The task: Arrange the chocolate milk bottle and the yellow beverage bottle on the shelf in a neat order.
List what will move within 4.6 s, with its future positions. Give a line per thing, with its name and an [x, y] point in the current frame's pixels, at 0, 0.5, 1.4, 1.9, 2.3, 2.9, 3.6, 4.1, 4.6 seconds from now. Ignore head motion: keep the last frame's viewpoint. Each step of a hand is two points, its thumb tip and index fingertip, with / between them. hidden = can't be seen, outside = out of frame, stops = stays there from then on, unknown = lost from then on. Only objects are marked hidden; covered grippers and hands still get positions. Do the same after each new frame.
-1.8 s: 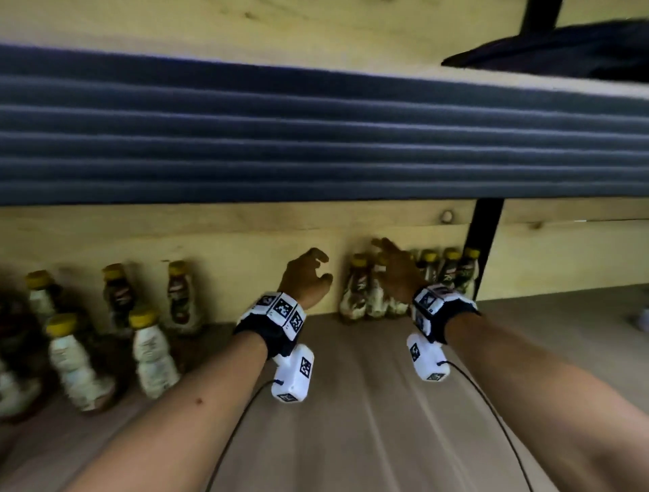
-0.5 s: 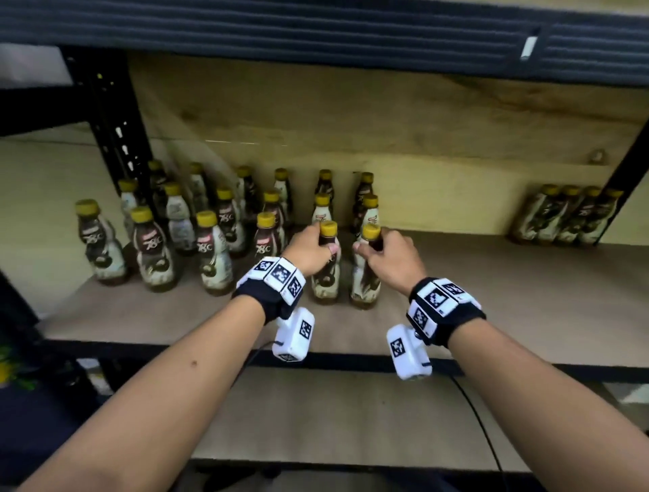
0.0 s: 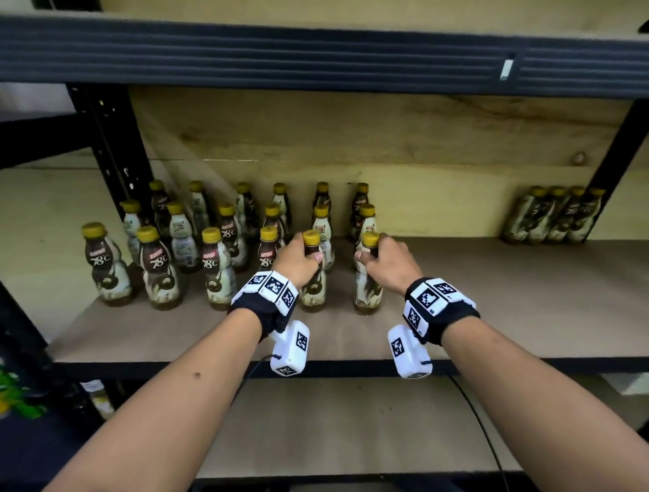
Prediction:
chocolate milk bottle with yellow cap: [368, 274] [371, 274] [376, 257] stops
chocolate milk bottle with yellow cap: [524, 215] [524, 215] [524, 215] [524, 215] [527, 212] [425, 215] [408, 212] [410, 203] [410, 203]
chocolate milk bottle with yellow cap: [545, 215] [545, 215] [545, 215] [545, 215] [541, 219] [444, 216] [442, 214] [447, 208] [447, 208]
left hand: [320, 251]/[310, 240] [328, 251]/[313, 246] [418, 188]/[413, 182] [507, 201]/[501, 198] [544, 208]/[526, 203] [427, 205]/[413, 194] [407, 204]/[399, 190] [468, 166]/[464, 158] [576, 217]/[565, 208]
right hand: [358, 251]/[370, 252] [363, 254]/[371, 247] [442, 218]/[454, 214] [558, 205]/[558, 205] [541, 206]/[546, 205] [442, 205]/[443, 199] [439, 203]/[444, 197] [503, 185]/[510, 180] [575, 223]/[594, 212]

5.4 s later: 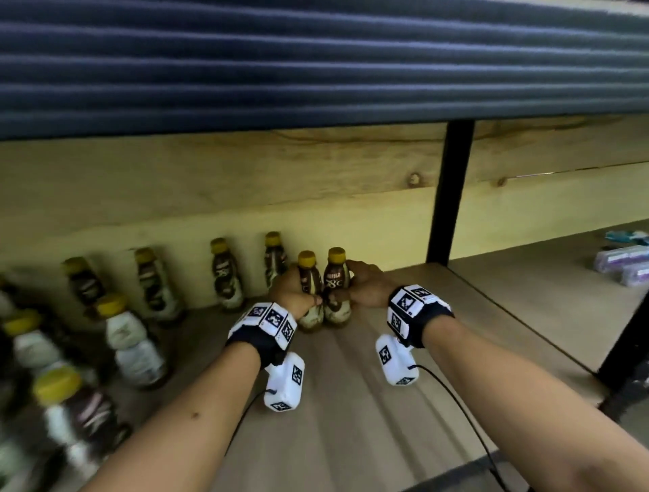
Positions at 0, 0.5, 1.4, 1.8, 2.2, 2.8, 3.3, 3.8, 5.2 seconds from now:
chocolate milk bottle with yellow cap: [309, 290] [244, 304] [242, 308] [243, 308] [241, 307] [240, 301] [262, 297] [262, 297] hidden
chocolate milk bottle with yellow cap: [337, 286] [283, 302] [283, 302] [284, 303] [283, 303] [291, 302] [291, 302] [291, 302] hidden
left hand: [318, 300]/[307, 277] [245, 319]/[229, 290] [237, 322]/[224, 294] [239, 325]/[226, 297] [238, 327]/[224, 298] [232, 338]/[210, 316] outside outside outside
right hand: [329, 298]/[336, 275] [269, 312]/[291, 291] [267, 313]/[289, 292] [268, 314]/[291, 292] [267, 314]/[290, 291] [276, 333]/[300, 314] outside outside outside

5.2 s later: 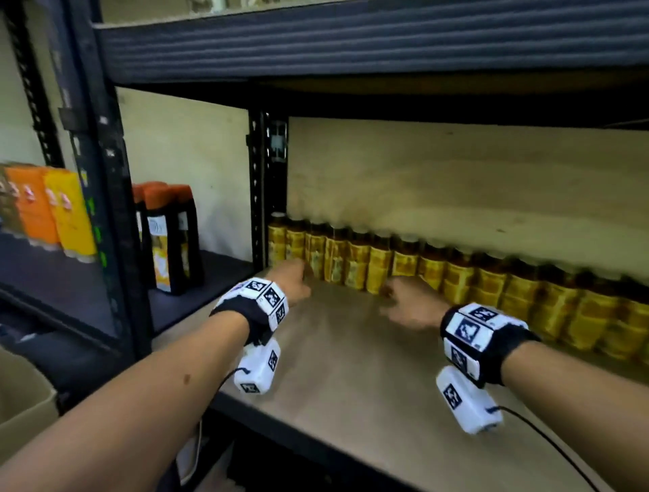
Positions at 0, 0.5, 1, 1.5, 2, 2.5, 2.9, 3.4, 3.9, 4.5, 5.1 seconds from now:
yellow beverage bottle: [277, 240] [277, 240] [277, 240] [277, 240] [277, 240] [278, 232] [282, 233] stops
yellow beverage bottle: [296, 242] [296, 242] [296, 242] [298, 239] [314, 254] [315, 253] [316, 252] [318, 251] [316, 241] stops
yellow beverage bottle: [316, 251] [314, 256] [261, 265] [258, 266] [257, 266] [257, 264] [257, 265] [257, 266] [257, 265] [261, 257] [261, 257]
yellow beverage bottle: [336, 254] [332, 257] [285, 271] [282, 272] [282, 272] [282, 272] [282, 272] [282, 272] [280, 271] [291, 264] [291, 264]
left hand: [310, 287]/[307, 275] [322, 240]/[317, 224] [271, 250]/[264, 230] [266, 250]/[264, 229] [266, 250]/[265, 230] [267, 251]/[266, 229] [268, 251]/[266, 228] [269, 251]/[266, 227] [268, 251]/[264, 228] [270, 238]/[264, 223] [269, 236]/[262, 223]
right hand: [376, 306]/[378, 289] [336, 245]/[333, 229] [280, 265]/[292, 226] [294, 206]/[309, 207] [302, 238]/[311, 226] [267, 226]/[276, 209] [276, 232]/[283, 215] [312, 246]/[316, 228] [277, 254]/[277, 229] [280, 258]/[291, 236] [280, 257]/[290, 245]

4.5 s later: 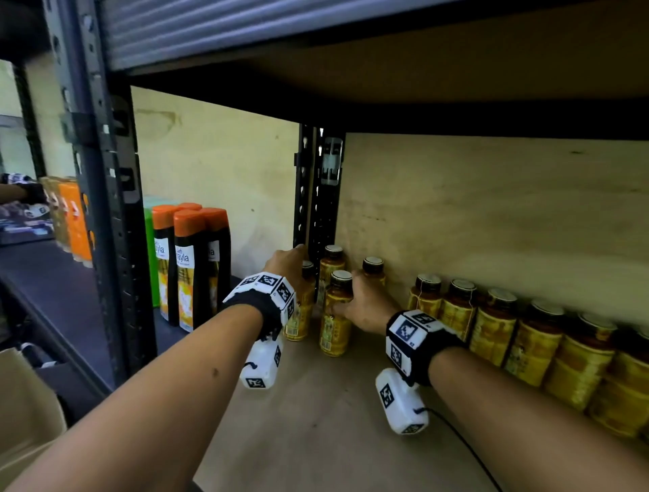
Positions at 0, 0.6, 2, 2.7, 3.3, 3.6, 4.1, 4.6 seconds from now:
yellow beverage bottle: [300, 304] [301, 303] [296, 292] stops
yellow beverage bottle: [426, 297] [426, 297] [452, 327] [246, 348] [225, 344] [227, 342] [231, 338] [243, 328]
yellow beverage bottle: [458, 309] [458, 309] [499, 362] [285, 356] [289, 373] [291, 369] [288, 362] [296, 351]
left hand: [314, 279]/[307, 258] [312, 275]/[305, 258] [433, 308]/[419, 292] [267, 318]/[250, 293] [244, 315]/[233, 292] [242, 316]/[232, 289] [243, 315]/[231, 291] [320, 279]/[313, 241]
right hand: [324, 306]/[339, 276] [324, 305]/[338, 289] [450, 368]/[455, 337] [274, 329]/[291, 305] [278, 338]/[293, 318] [280, 338]/[293, 318] [277, 330]/[297, 321] [427, 303]/[451, 291]

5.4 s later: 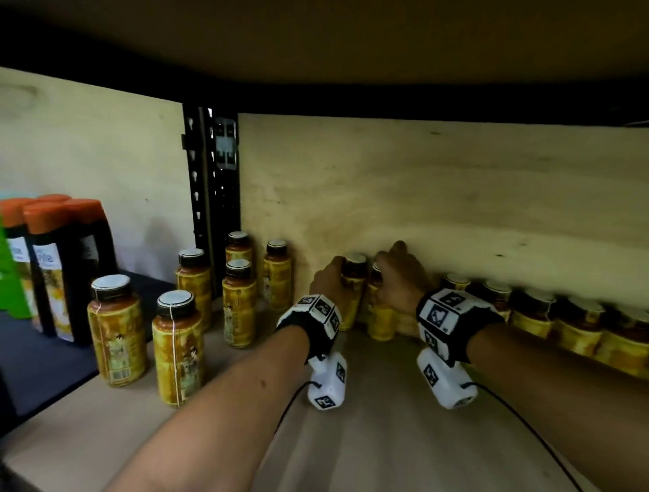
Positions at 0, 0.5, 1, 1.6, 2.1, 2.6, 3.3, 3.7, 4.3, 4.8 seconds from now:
yellow beverage bottle: [351, 291] [318, 286] stops
yellow beverage bottle: [381, 303] [360, 298] [373, 289] stops
yellow beverage bottle: [456, 284] [456, 284] [456, 284] [435, 328] [285, 325] [286, 321] [286, 321] [286, 315] [287, 307] [287, 307]
yellow beverage bottle: [493, 298] [493, 298] [493, 298] [450, 334] [338, 334] [351, 338] [352, 334] [359, 326] stops
yellow beverage bottle: [533, 313] [533, 313] [533, 313] [533, 313] [533, 313] [533, 313] [533, 313] [533, 313] [525, 336] [417, 387]
yellow beverage bottle: [578, 326] [578, 326] [578, 326] [578, 326] [578, 326] [578, 326] [578, 326] [578, 326] [577, 360] [479, 408]
left hand: [356, 276]/[350, 267] [320, 275]/[314, 261] [332, 265]/[331, 255] [431, 311]/[430, 291] [294, 304]/[282, 280] [292, 302]/[280, 276] [294, 304]/[281, 275] [346, 262]/[338, 229] [564, 319]/[540, 300] [428, 375]/[420, 340]
right hand: [373, 294]/[378, 270] [360, 286]/[361, 267] [410, 256]/[424, 230] [457, 349]/[454, 301] [321, 324]/[351, 285] [334, 327]/[359, 299] [334, 322]/[367, 290] [452, 281]/[476, 264] [582, 364]/[584, 322] [460, 388]/[479, 379]

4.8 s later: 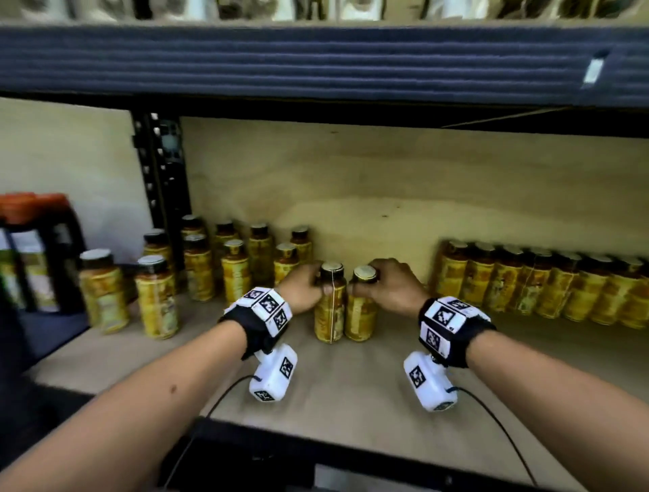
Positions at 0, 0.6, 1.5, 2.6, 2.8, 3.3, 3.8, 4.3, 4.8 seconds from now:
yellow beverage bottle: [330, 302] [217, 308] [206, 305] [260, 307] stops
yellow beverage bottle: [361, 303] [257, 309] [270, 309] hidden hidden hidden [249, 300] [249, 300] hidden
yellow beverage bottle: [451, 270] [451, 270] [451, 270] [451, 270] [450, 272] [385, 265] [342, 260] [342, 258] [346, 251]
yellow beverage bottle: [478, 275] [478, 275] [478, 275] [478, 275] [476, 275] [422, 270] [371, 263] [390, 264] [397, 278]
left hand: [331, 289]/[329, 272] [226, 284]/[214, 267] [211, 286]/[196, 262] [441, 269]/[437, 258] [464, 264]/[456, 256] [393, 258]/[385, 248] [350, 251]/[336, 240] [352, 252]/[335, 239] [416, 235]/[411, 222]
right hand: [345, 289]/[359, 285] [236, 284]/[263, 280] [250, 283]/[276, 278] [486, 260]/[490, 264] [469, 266]/[479, 260] [409, 260]/[425, 249] [362, 250]/[378, 239] [379, 250]/[402, 238] [472, 233]/[480, 222]

